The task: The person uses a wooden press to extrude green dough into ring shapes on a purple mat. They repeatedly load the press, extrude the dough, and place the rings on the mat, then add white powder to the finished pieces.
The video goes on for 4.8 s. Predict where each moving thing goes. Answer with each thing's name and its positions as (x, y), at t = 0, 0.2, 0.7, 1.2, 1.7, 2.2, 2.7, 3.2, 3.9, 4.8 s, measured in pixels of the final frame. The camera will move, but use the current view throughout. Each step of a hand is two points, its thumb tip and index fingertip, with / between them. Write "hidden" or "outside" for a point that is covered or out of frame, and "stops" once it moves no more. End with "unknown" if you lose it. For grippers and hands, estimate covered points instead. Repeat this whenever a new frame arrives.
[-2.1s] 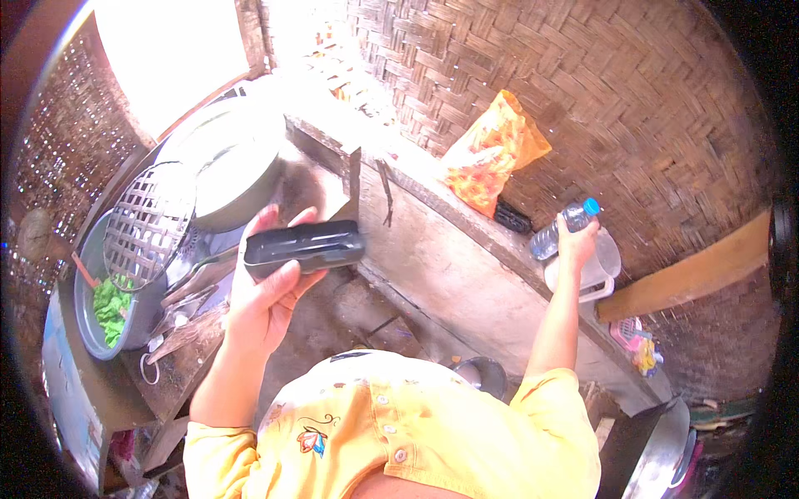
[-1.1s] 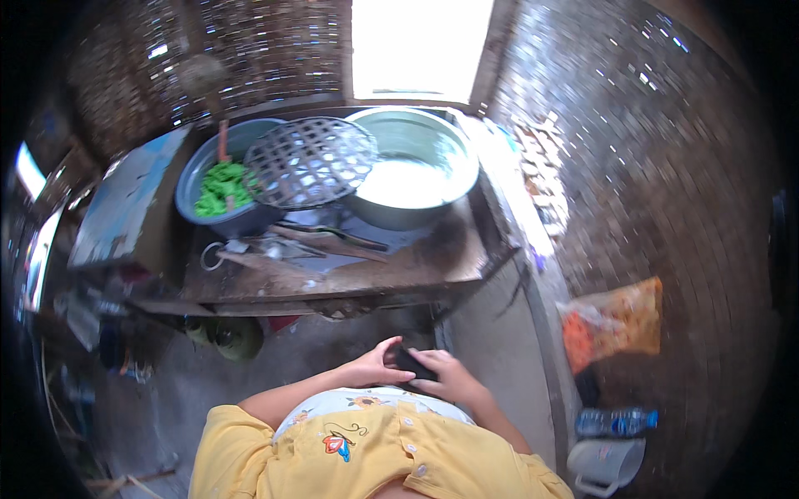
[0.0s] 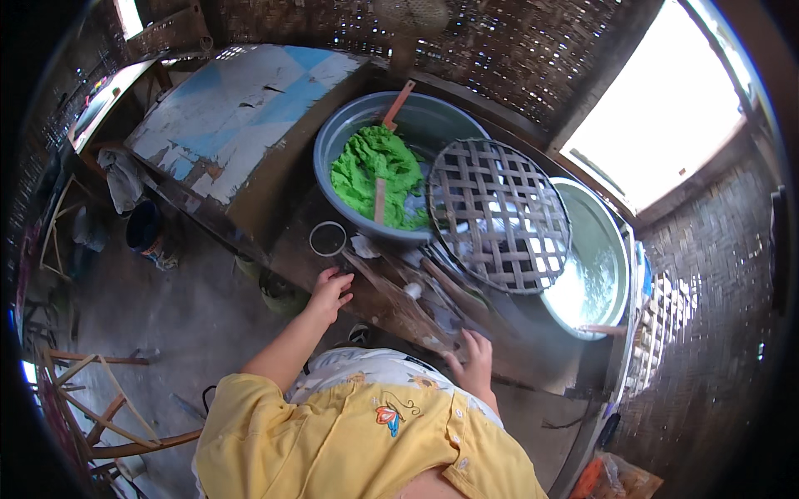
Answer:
round pink-purple mat: hidden hidden hidden hidden (226, 189) (228, 185) (220, 205) stops
left hand: (350, 275)/(341, 268) (322, 257)/(313, 251) (319, 266)/(315, 261) (295, 285)/(287, 284) (262, 213)/(252, 199) (258, 200)/(253, 188) (216, 226)/(208, 225) (246, 210)/(234, 201) (220, 213)/(206, 220) (191, 199)/(187, 198)
right hand: (446, 356)/(465, 331) (423, 342)/(451, 303) (443, 334)/(464, 301) (485, 332)/(501, 306) unknown

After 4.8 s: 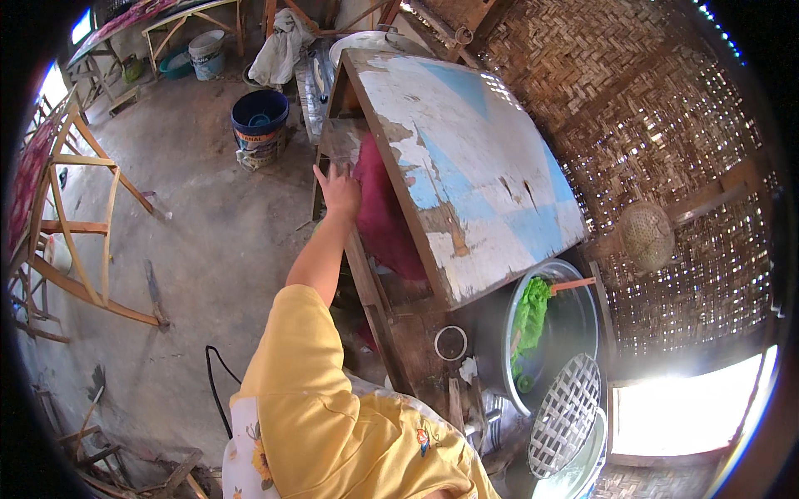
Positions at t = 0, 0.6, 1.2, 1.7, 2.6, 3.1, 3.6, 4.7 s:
round pink-purple mat: (382, 212) (431, 195) (541, 413) (558, 419) stops
wooden press half with metal cylinder: hidden hidden (483, 492) (475, 496) outside (570, 446) (583, 403) (483, 159)
wooden press half with plunger: hidden hidden outside outside outside (580, 458) (642, 414) (566, 256)
left hand: (358, 176)/(352, 168) (390, 185)/(421, 168) (597, 404)/(590, 386) (569, 435)/(576, 408) (551, 452)/(579, 430) (570, 449)/(570, 440) (589, 414)/(592, 401) (557, 191)/(566, 190)

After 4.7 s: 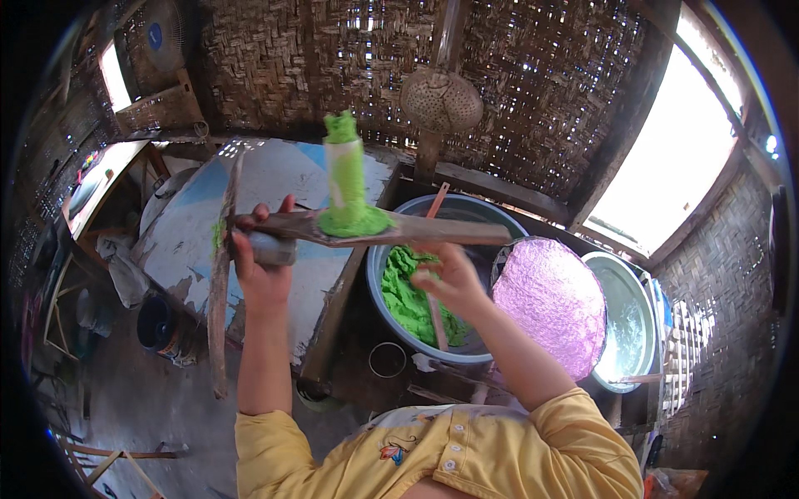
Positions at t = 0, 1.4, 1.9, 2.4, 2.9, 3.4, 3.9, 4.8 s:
wooden press half with metal cylinder: (223, 249) (197, 257) (199, 258) (198, 260) (197, 258) (414, 314) (431, 320) (444, 324)
wooden press half with plunger: (356, 227) (320, 232) (324, 241) (320, 233) (319, 291) (450, 341) (454, 349) (430, 380)
flat wooden spatula: (437, 322) hidden hidden (431, 263) (478, 248) (529, 306) (561, 352) (557, 324)
left hand: (233, 240)/(251, 219) (197, 251)/(223, 228) (197, 253)/(222, 229) (196, 252)/(223, 228) (222, 262)/(218, 244) (424, 323)/(424, 275) (436, 332)/(435, 300) (451, 333)/(445, 297)
right hand: (425, 276)/(427, 253) (463, 229)/(465, 225) (445, 265)/(437, 255) (429, 270)/(437, 270) (493, 254)/(487, 250) (539, 303)/(518, 285) (507, 349)/(504, 335) (513, 344)/(507, 315)

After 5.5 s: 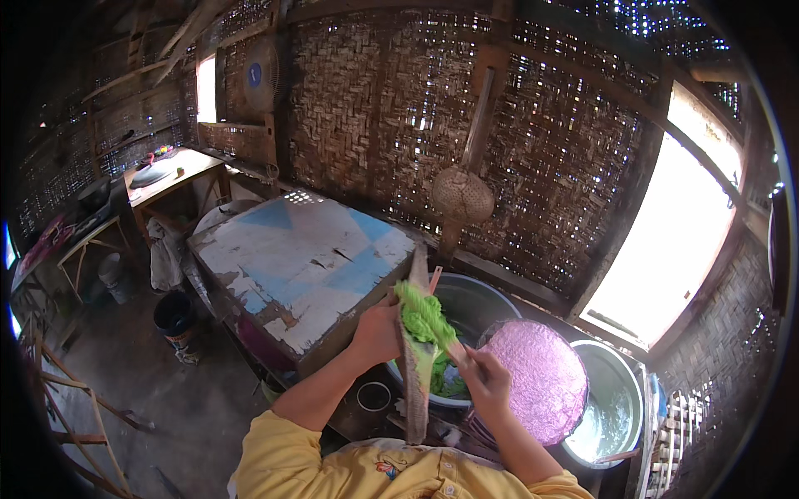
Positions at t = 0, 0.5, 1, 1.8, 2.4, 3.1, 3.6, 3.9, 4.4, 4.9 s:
wooden press half with metal cylinder: (417, 337) (411, 339) (304, 293) (370, 353) (342, 370) (221, 420) (243, 397) (283, 395) (391, 388) (363, 372)
wooden press half with plunger: (418, 377) (432, 364) (383, 365) (446, 332) (355, 343) (185, 409) (204, 386) (243, 379) (357, 372) (332, 357)
flat wooden spatula: (459, 356) (471, 358) (434, 373) stops
white ring mold: (373, 395) (373, 395) (373, 395) (373, 395) (373, 398) (372, 400) (356, 409) (466, 388) (519, 417) (519, 417)
left hand: (424, 337)/(422, 306) (422, 340)/(419, 313) (348, 319)/(343, 288) (372, 375)/(371, 346) (356, 394)/(346, 356) (216, 403)/(214, 389) (234, 373)/(249, 371) (277, 359)/(308, 373) (384, 361)/(406, 370) (370, 349)/(379, 369)
right hand: (465, 368)/(469, 359) (480, 367)/(486, 359) (473, 351)/(470, 337) (424, 390)/(449, 316) (371, 407)/(368, 340) (369, 412)/(370, 406) (363, 422)/(359, 416) (482, 424)/(478, 414) (569, 426)/(575, 418) (572, 424)/(584, 416)

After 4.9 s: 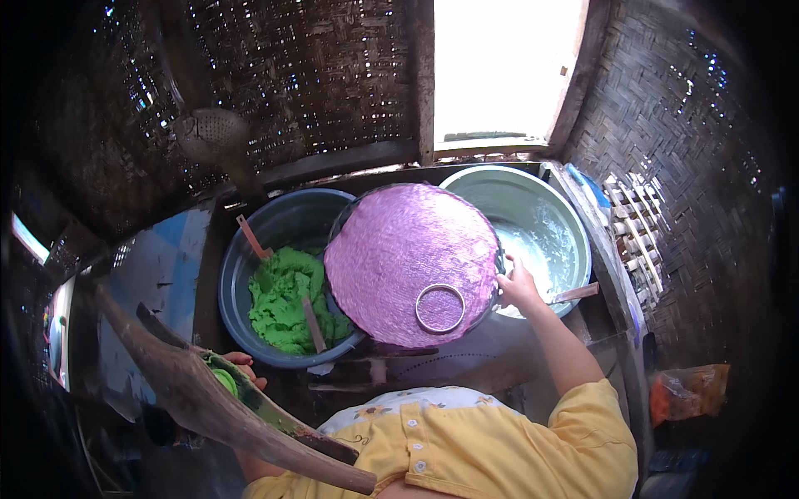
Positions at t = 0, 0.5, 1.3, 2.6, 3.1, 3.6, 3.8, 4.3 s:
wooden press half with metal cylinder: (240, 387) (245, 384) (303, 313) (411, 300) (431, 298) (393, 277) (401, 244) (289, 332)
wooden press half with plunger: (206, 399) (205, 393) (319, 301) (435, 271) (449, 278) (412, 255) (429, 230) (249, 327)
white ring mold: (439, 308) (439, 308) (439, 308) (439, 308) (439, 308) (439, 308) (439, 308) (418, 325)
left hand: (227, 362)/(249, 373) (245, 350)/(236, 360) (331, 317)/(322, 291) (321, 209)/(342, 201) (342, 214)/(362, 213) (297, 195)/(334, 181) (392, 273)/(401, 229) (258, 310)/(279, 291)
right hand: (498, 278)/(509, 257) (507, 331)/(522, 314) (503, 364)/(479, 324) (497, 316)/(478, 323) (505, 326)/(499, 327) (471, 326)/(466, 297) (456, 306)/(455, 263) (443, 309)/(452, 308)

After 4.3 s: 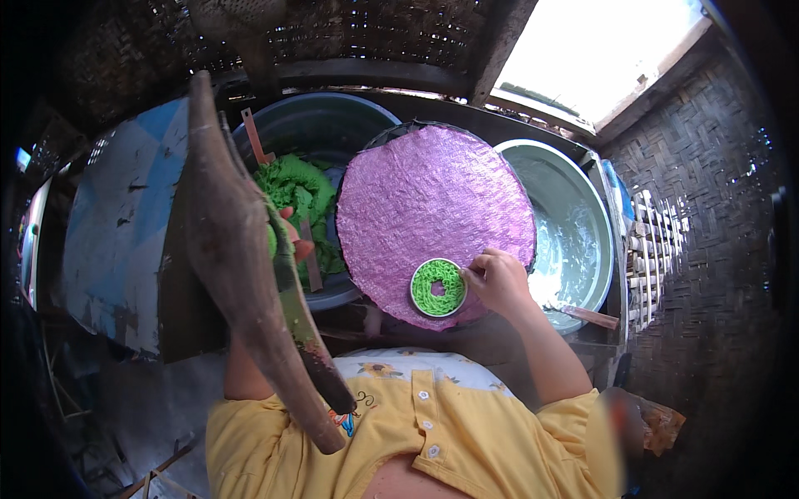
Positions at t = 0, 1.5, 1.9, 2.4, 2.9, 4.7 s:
wooden press half with metal cylinder: (285, 268) (404, 227) (432, 226) (420, 205) (397, 225) (249, 284)
wooden press half with plunger: (235, 256) (444, 198) (459, 204) (447, 192) (414, 211) (208, 278)
white ring mold: (438, 287) (399, 247) stops
left hand: (250, 236)/(281, 213) (285, 79)/(355, 55) (309, 109)/(356, 84) (306, 100)/(350, 79) (275, 111)/(321, 88) (214, 263)/(212, 253)
right hand: (465, 273)/(473, 273) (514, 237)/(461, 275) (515, 233)/(499, 260) (500, 227)/(503, 255) (471, 248)/(476, 267) (406, 180)/(418, 175)

